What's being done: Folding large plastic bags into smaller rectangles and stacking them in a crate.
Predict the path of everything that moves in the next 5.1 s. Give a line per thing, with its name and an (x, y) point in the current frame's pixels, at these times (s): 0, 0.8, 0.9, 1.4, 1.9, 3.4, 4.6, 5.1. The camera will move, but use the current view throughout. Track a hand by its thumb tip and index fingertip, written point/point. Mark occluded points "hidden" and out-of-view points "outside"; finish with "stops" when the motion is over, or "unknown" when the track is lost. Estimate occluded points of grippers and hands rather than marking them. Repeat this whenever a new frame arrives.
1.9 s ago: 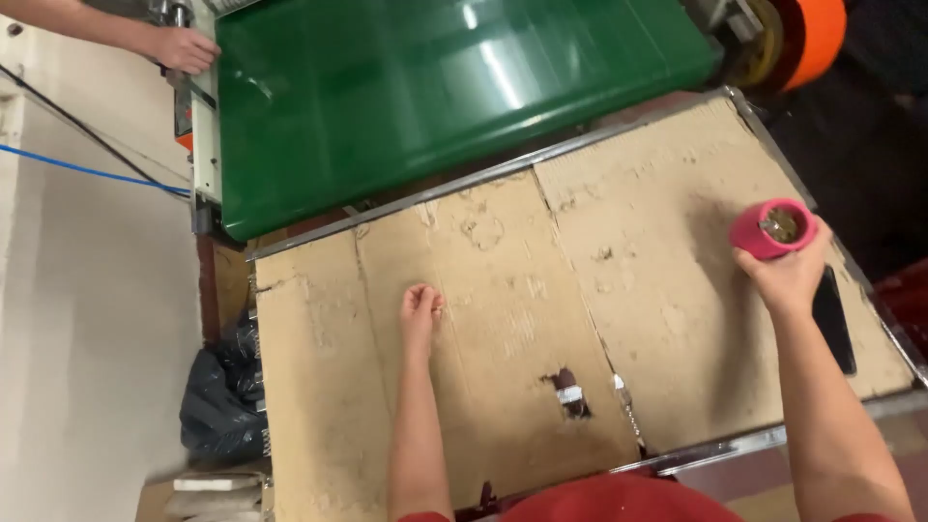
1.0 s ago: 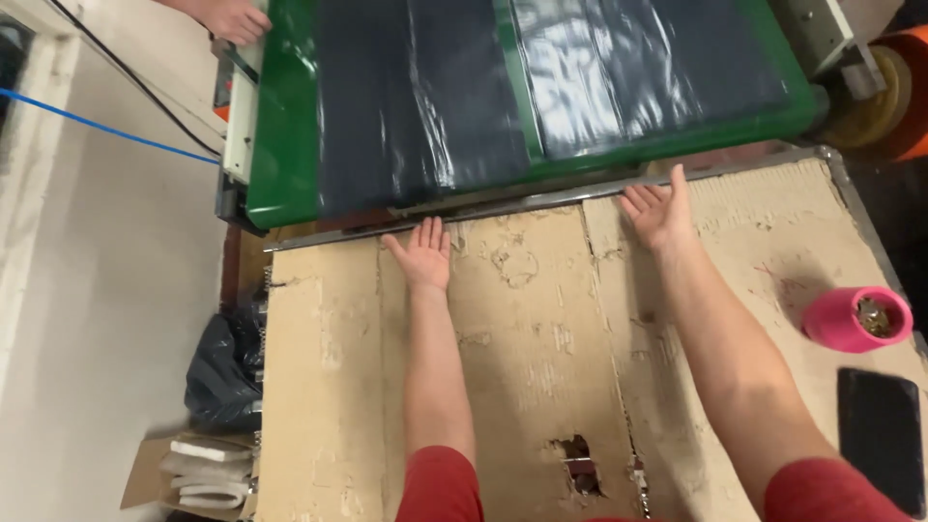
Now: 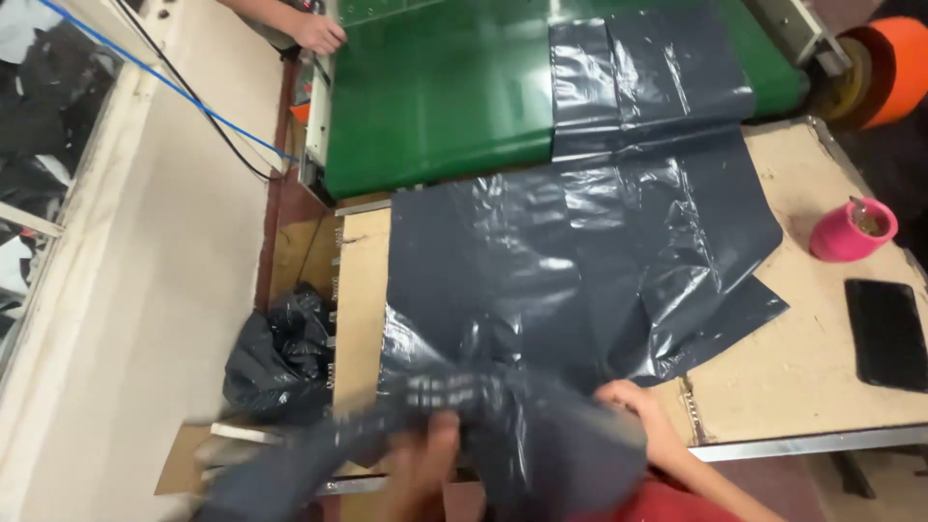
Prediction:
black plastic bag: (486, 341) (498, 271) (494, 276) (493, 267) (494, 283) (508, 380) (458, 358) (458, 358)
black plastic bag: (670, 196) (670, 196) (670, 196) (670, 196) (670, 196) (670, 196) (717, 178) (863, 183)
left hand: (449, 406)/(447, 369) (409, 355)/(395, 363) (406, 361)/(397, 368) (402, 376)/(390, 384) (513, 303)/(495, 272) (444, 349)/(467, 375) (606, 347)/(619, 344) (693, 362)/(693, 347)
right hand: (602, 403)/(604, 398) (581, 346)/(598, 327) (581, 347)/(598, 326) (593, 354)/(603, 331) (530, 200)/(530, 184) (523, 437)/(519, 441) (750, 243)/(751, 238) (682, 431)/(680, 432)

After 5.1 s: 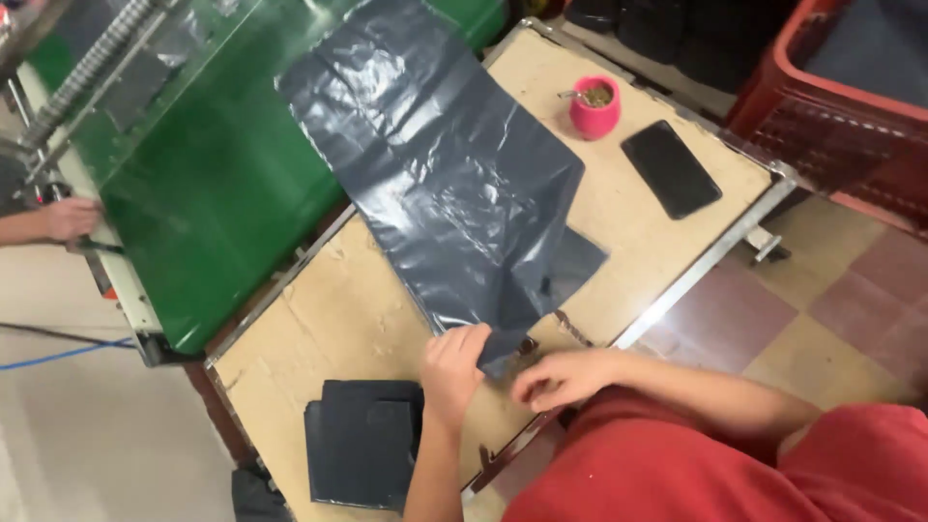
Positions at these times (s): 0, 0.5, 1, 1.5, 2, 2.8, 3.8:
black plastic bag: (442, 188) (576, 373) (467, 258) (438, 230) (442, 261) (478, 343) (522, 275)
right hand: (532, 407)/(534, 407) (725, 252)/(726, 220) (518, 190)/(539, 179) (495, 184)/(512, 155) (488, 197)/(484, 186) (638, 306)/(608, 280) (625, 330)/(619, 349)

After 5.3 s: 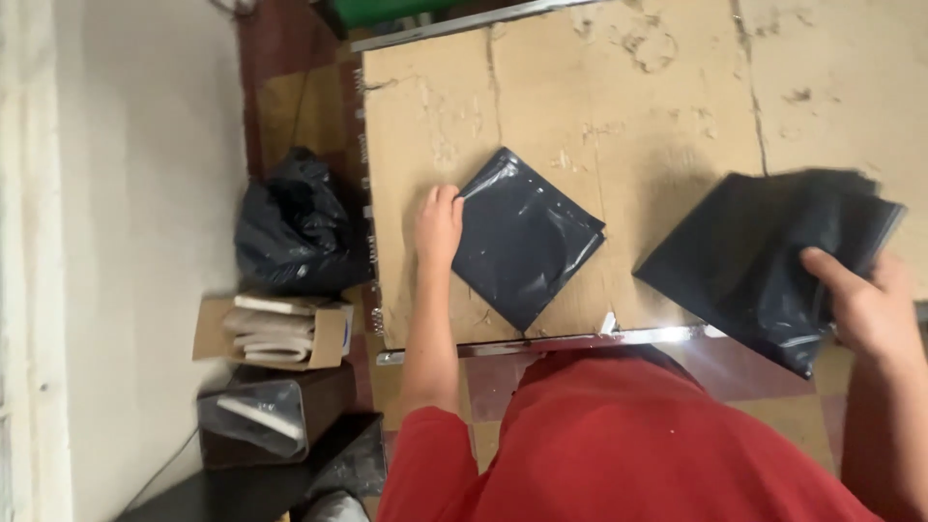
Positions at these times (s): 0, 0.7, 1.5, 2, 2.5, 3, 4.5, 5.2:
black plastic bag: (525, 238) (517, 246) (761, 250) outside outside outside hidden hidden
black plastic bag: (768, 261) (517, 241) (794, 247) outside outside outside hidden hidden
left hand: (459, 199)/(457, 198) (439, 222)/(429, 221) (778, 240)/(802, 221) outside outside outside (551, 232)/(554, 232) (542, 205)/(541, 214)
right hand: (808, 252)/(810, 243) (562, 261)/(562, 258) (828, 284)/(820, 244) outside outside outside (746, 208)/(769, 173) (745, 203)/(766, 171)

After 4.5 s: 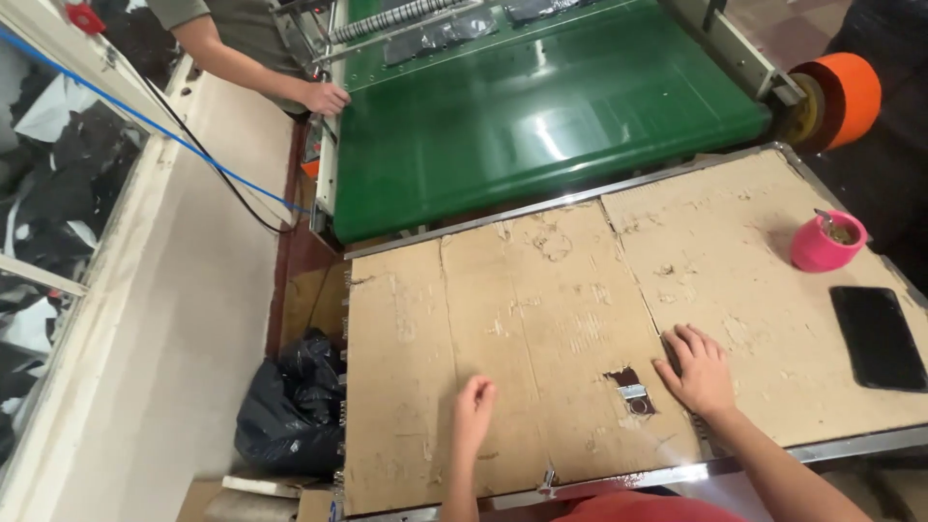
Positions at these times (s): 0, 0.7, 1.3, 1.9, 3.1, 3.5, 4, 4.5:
black plastic bag: hidden hidden hidden hidden (471, 5) (471, 5) (449, 105) (453, 352)
black plastic bag: hidden hidden hidden hidden outside outside (618, 98) (637, 260)
left hand: (492, 391)/(496, 391) (489, 368)/(488, 376) (524, 343)/(564, 299) (421, 316)/(472, 274) (461, 243)/(468, 249) (438, 215)/(458, 222) (446, 233)/(446, 235) outside
right hand: (655, 362)/(666, 332) (656, 358)/(667, 331) (646, 309)/(592, 275) (738, 239)/(657, 222) (658, 207)/(652, 211) (647, 168)/(642, 183) (635, 216)/(636, 214) (635, 456)/(641, 414)

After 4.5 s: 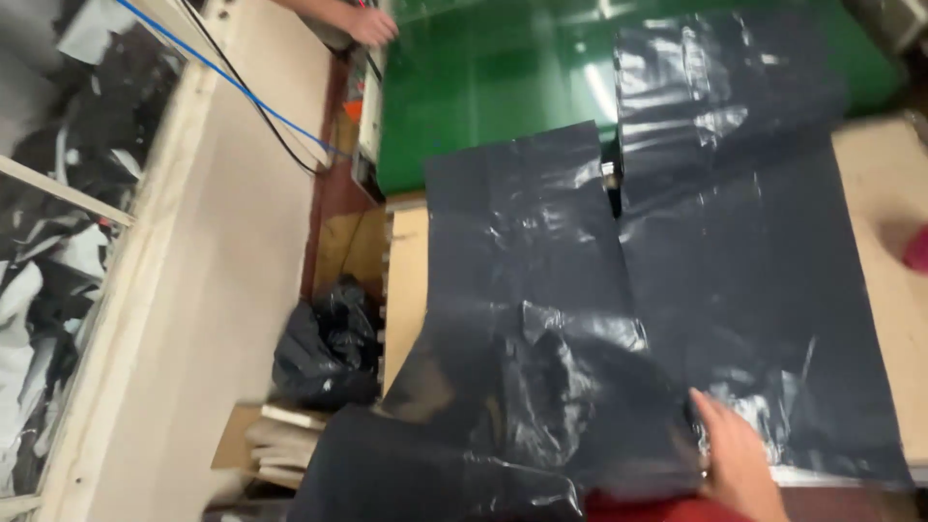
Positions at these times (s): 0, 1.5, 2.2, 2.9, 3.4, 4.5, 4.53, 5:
black plastic bag: (515, 341) (528, 319) (515, 346) (520, 381) (555, 415) (466, 379) stops
black plastic bag: (754, 254) (754, 254) (754, 254) (754, 254) (754, 254) (756, 274) (755, 271) (775, 262)
left hand: (496, 517)/(480, 495) (562, 343)/(541, 309) (415, 312)/(449, 313) (468, 472)/(460, 447) (514, 397)/(521, 418) (644, 448)/(649, 383) (645, 444)/(647, 379) (606, 397)/(621, 378)
right hand: (677, 451)/(690, 410) (571, 236)/(567, 201) (597, 366)/(592, 362) (582, 445)/(571, 415) (557, 485)/(554, 488) (841, 395)/(864, 403) (843, 391)/(866, 395) (911, 335)/outside

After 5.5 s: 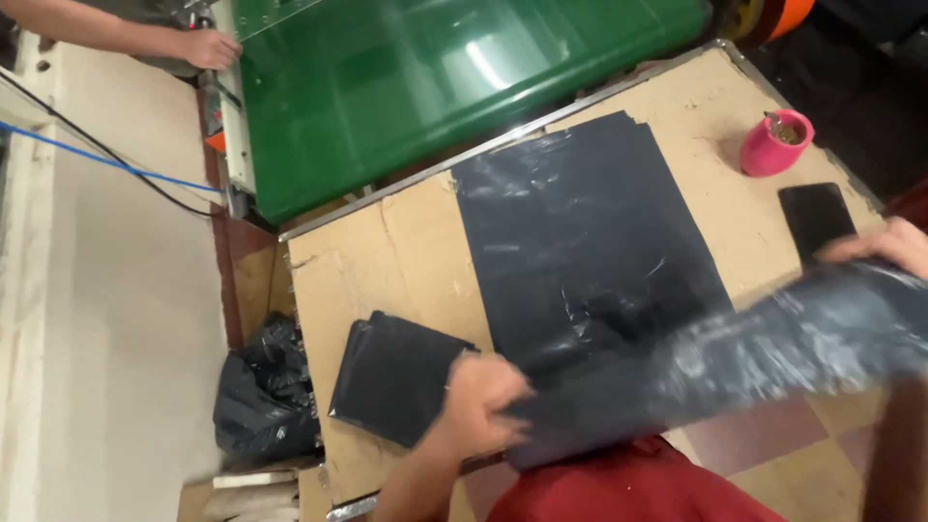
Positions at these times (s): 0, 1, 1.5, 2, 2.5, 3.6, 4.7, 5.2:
black plastic bag: (399, 378) (399, 378) (399, 378) (399, 378) (399, 378) (399, 378) (424, 383) (452, 404)
black plastic bag: (616, 297) (583, 247) (601, 262) (611, 318) (610, 304) (704, 307) (456, 352) (476, 361)
left hand: (530, 416)/(527, 396) (518, 230)/(508, 222) (492, 211)/(534, 220) (489, 269)/(486, 270) (569, 402)/(553, 383) (616, 276)/(613, 266) (381, 351)/(357, 349) (440, 375)/(421, 354)
right hand: (820, 255)/(807, 248) (610, 147)/(633, 151) (638, 159)/(642, 154) (751, 315)/(710, 297) (648, 386)/(635, 335) (720, 336)/(706, 346) (452, 374)/(467, 367) (469, 372)/(481, 358)

